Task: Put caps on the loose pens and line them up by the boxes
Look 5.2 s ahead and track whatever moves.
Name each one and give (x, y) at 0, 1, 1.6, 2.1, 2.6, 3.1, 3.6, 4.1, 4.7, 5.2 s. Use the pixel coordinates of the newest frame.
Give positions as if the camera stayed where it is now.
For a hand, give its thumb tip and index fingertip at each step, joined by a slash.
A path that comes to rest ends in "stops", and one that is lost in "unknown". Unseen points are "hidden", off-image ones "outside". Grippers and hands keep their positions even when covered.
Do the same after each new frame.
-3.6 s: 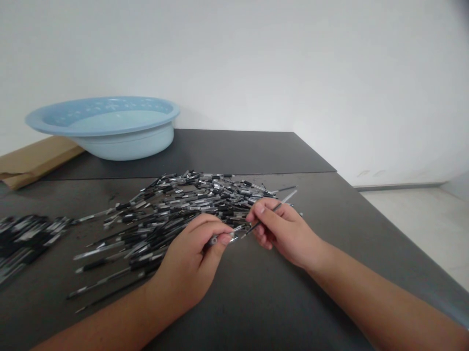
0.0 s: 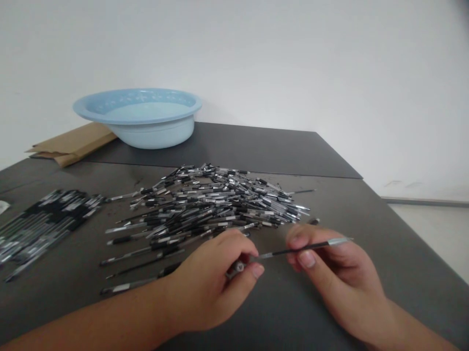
clear pen barrel with black grip: (234, 270) (240, 268) (242, 262) (243, 261) (242, 255) (243, 256) (252, 252) (257, 248) (261, 258) (251, 256)
black ink refill: (297, 250) (314, 261) (307, 255) (305, 261) hidden hidden hidden hidden hidden hidden
left hand: (253, 268)/(257, 265) (247, 269)/(264, 248) (251, 257)/(262, 243) (251, 256)/(262, 243) (249, 255)/(264, 247) (254, 257)/(265, 257) (253, 260)/(260, 253) (255, 252)/(260, 250) (258, 263)/(259, 263) (262, 262)/(250, 261)
right hand: (296, 252)/(292, 249) (315, 266)/(306, 262) (306, 261)/(299, 255) (306, 269)/(297, 261) (269, 286)/(260, 232) (271, 274)/(259, 243) (270, 257)/(263, 251) (270, 258)/(264, 247) (272, 263)/(264, 259) unknown

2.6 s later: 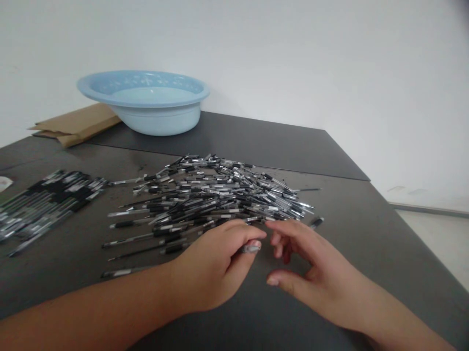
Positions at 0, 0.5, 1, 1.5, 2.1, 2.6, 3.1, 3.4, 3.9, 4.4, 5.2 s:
clear pen barrel with black grip: (245, 249) (246, 249) (256, 245) (260, 242) (264, 252) (254, 250) (265, 270) (253, 265) (260, 260) (272, 276) (282, 292)
left hand: (252, 249)/(269, 242) (258, 251)/(269, 252) (256, 254)/(263, 248) (259, 246)/(264, 245) (261, 258)/(261, 257) (265, 257)/(252, 254) (264, 268)/(245, 273) (250, 259)/(248, 264) (257, 260)/(250, 266) (275, 283)/(256, 270) (283, 302)/(267, 282)
right hand: (272, 280)/(266, 227) (275, 270)/(265, 237) (275, 253)/(268, 246) (274, 253)/(268, 242) (276, 258)/(267, 254) unknown

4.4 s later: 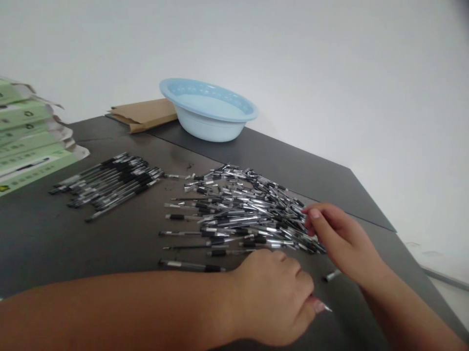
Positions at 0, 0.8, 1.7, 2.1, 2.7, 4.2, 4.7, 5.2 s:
clear pen barrel with black grip: (320, 304) (324, 324) (322, 321) (319, 318) (319, 317) (313, 311) (312, 307) (309, 285)
left hand: (326, 312)/(299, 294) (326, 334)/(303, 310) (324, 334)/(301, 305) (322, 332)/(298, 304) (322, 330)/(299, 303) (318, 321)/(298, 302) (316, 317)/(296, 300) (310, 289)/(295, 286)
right hand: (311, 216)/(302, 217) (262, 189)/(256, 188) (261, 191)/(259, 191) (263, 187)/(261, 186) (258, 194)/(257, 196) unknown

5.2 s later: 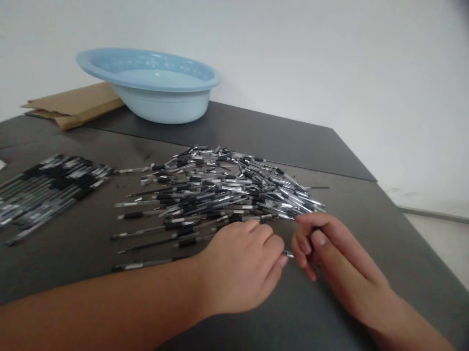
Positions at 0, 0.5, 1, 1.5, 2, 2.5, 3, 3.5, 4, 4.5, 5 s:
clear pen barrel with black grip: (285, 253) (284, 236) (287, 244) (285, 236) (284, 233) (281, 238) (292, 231) (76, 214) hidden hidden hidden
clear and black pen cap: (316, 230) (336, 226) (346, 211) (335, 220) (321, 228) (300, 238) (313, 225) (98, 201) hidden hidden hidden
left hand: (284, 258)/(272, 257) (279, 240)/(278, 242) (283, 248)/(281, 249) (280, 240)/(282, 241) (281, 238)/(282, 240) (281, 243)/(283, 244) (286, 245)/(294, 236) (74, 221)/(78, 223) (92, 193)/(78, 165) (87, 192)/(67, 168) (217, 214)/(212, 178)
right hand: (331, 249)/(313, 231) (337, 217)/(333, 211) (360, 219)/(355, 207) (334, 227)/(340, 217) (323, 233)/(329, 222) (305, 246)/(310, 236) (317, 244)/(326, 201) (291, 252)/(293, 212) (286, 247)/(284, 214) (286, 248)/(282, 214) (303, 203)/(299, 180)

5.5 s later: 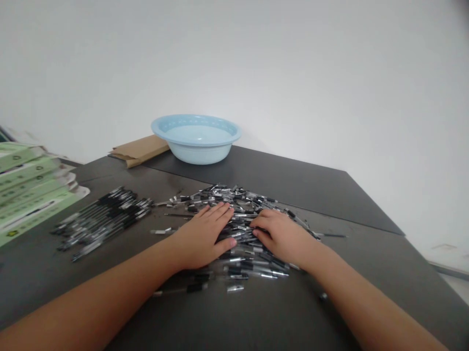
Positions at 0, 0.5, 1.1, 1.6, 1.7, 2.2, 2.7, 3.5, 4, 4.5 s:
black ink refill: hidden hidden hidden hidden (241, 222) (237, 230) (252, 225) (251, 231) (251, 226) (295, 277)
left hand: (234, 241)/(234, 212) (221, 229)/(218, 233) (220, 232)/(217, 235) (225, 224)/(227, 224) (227, 226)/(231, 225) (233, 236)/(237, 235) (171, 190)/(178, 188) (174, 203)/(183, 199) (180, 196)/(181, 197) (235, 235)/(233, 232)
right hand: (255, 231)/(250, 232) (258, 225)/(251, 224) (263, 226)/(259, 226) (261, 225)/(259, 224) (251, 230)/(246, 223) (243, 231)/(237, 225) (255, 224)/(250, 226) (250, 229)/(246, 232) (253, 228)/(249, 230) (299, 278)/(293, 274)

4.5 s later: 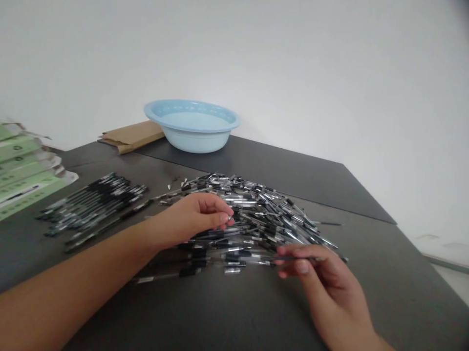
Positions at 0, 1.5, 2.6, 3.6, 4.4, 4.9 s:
black ink refill: (295, 258) (285, 265) (288, 257) (253, 343) (322, 286) (304, 286)
silver cone pen tip: (228, 217) (285, 248) (304, 249) (269, 319) (373, 289) (352, 295)
clear pen barrel with black grip: hidden (256, 254) (254, 256) (254, 221) (235, 265) (233, 266)
left hand: (233, 219)/(231, 217) (235, 254)/(236, 250) (232, 259)/(229, 262) (235, 212)/(226, 211) (245, 288)/(256, 279) (247, 289)/(257, 282)
right hand: (298, 259)/(293, 256) (282, 260)/(272, 252) (286, 261)/(285, 266) outside (329, 298)/(321, 285) (298, 297)/(293, 284)

